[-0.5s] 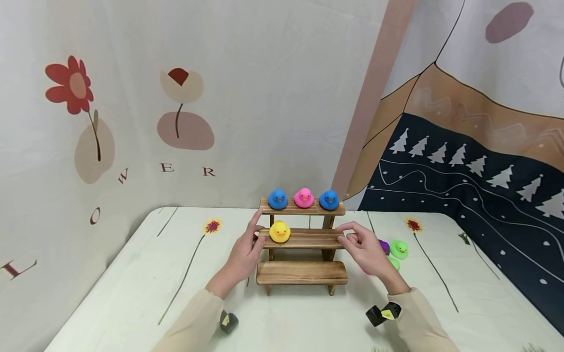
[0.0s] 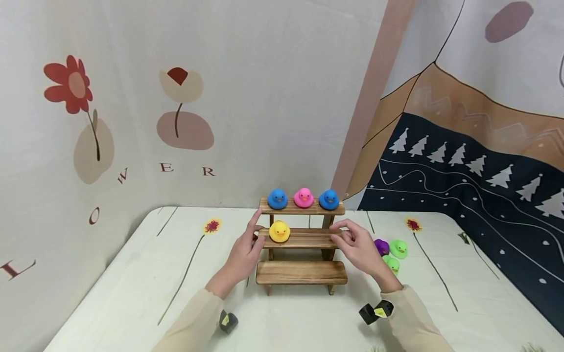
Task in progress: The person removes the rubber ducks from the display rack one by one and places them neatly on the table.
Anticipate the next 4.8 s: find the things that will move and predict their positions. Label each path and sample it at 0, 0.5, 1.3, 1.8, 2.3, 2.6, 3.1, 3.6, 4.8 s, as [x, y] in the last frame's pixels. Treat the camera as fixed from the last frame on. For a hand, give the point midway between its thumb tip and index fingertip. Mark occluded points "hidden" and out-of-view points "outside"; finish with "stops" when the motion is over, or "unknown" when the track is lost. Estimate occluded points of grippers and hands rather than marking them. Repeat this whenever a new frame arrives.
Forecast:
right hand: [323, 235] [320, 235] [298, 234] [288, 234] [281, 233] [278, 231] [274, 228] [272, 229] [281, 233]

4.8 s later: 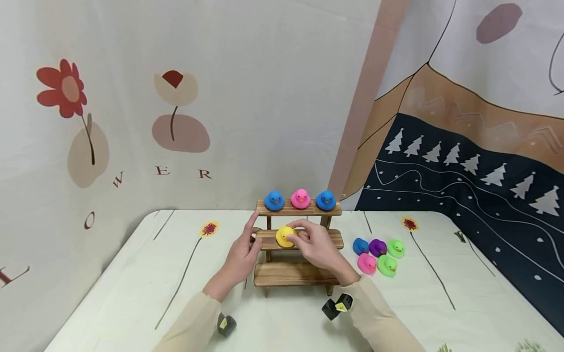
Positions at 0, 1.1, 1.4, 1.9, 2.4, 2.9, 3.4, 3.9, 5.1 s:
yellow rubber duck: [285, 237] [300, 237] [306, 237] [316, 237] [327, 237] [335, 237] [341, 237] [350, 238] [373, 242]
right hand: [279, 234] [295, 234] [301, 235] [311, 236] [321, 235] [331, 235] [338, 236] [347, 237] [369, 238]

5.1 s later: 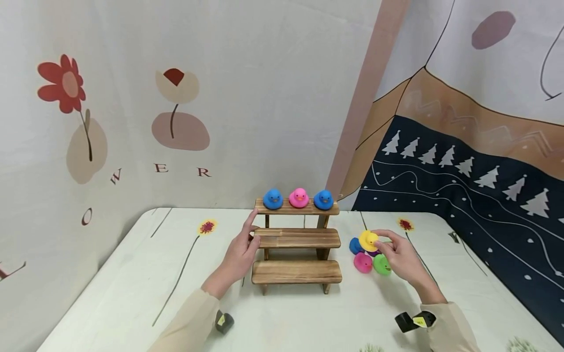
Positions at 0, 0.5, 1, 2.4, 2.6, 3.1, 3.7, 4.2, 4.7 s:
yellow rubber duck: [369, 241] [386, 245] [401, 254] [400, 262] stops
right hand: [366, 238] [383, 242] [398, 251] [398, 259] [399, 253] [382, 245] [363, 237] [350, 228] [345, 218]

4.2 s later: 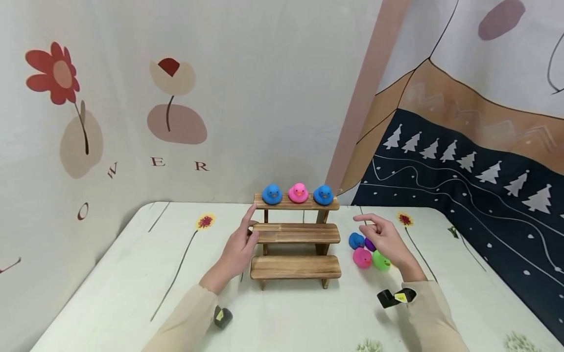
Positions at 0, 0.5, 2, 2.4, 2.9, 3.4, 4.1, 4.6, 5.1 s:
blue rubber duck: [323, 196] [323, 196] [323, 196] [323, 196] [323, 196] [324, 199] [326, 203] [330, 206] [334, 209]
right hand: [349, 224] [345, 214] [326, 193] [323, 193] [320, 192] [321, 195] [323, 200] [326, 203] [331, 207]

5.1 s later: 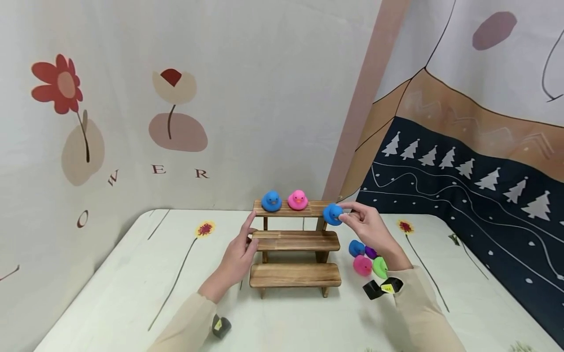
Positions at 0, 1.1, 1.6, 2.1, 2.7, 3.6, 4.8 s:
blue rubber duck: [333, 215] [339, 236] [349, 246] [356, 257] [363, 269] [366, 282] [368, 284]
right hand: [331, 213] [337, 236] [346, 244] [353, 257] [360, 269] [360, 280] [363, 275]

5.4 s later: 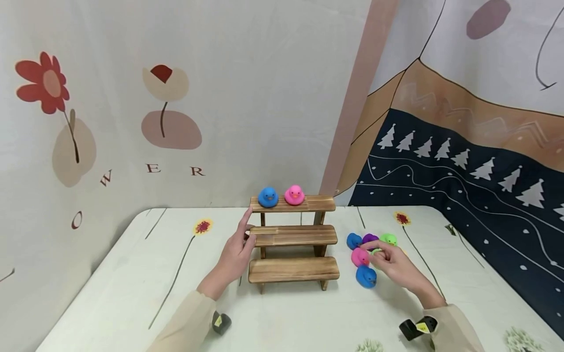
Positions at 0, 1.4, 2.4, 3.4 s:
right hand: [356, 254] [333, 228] [318, 208] [303, 197]

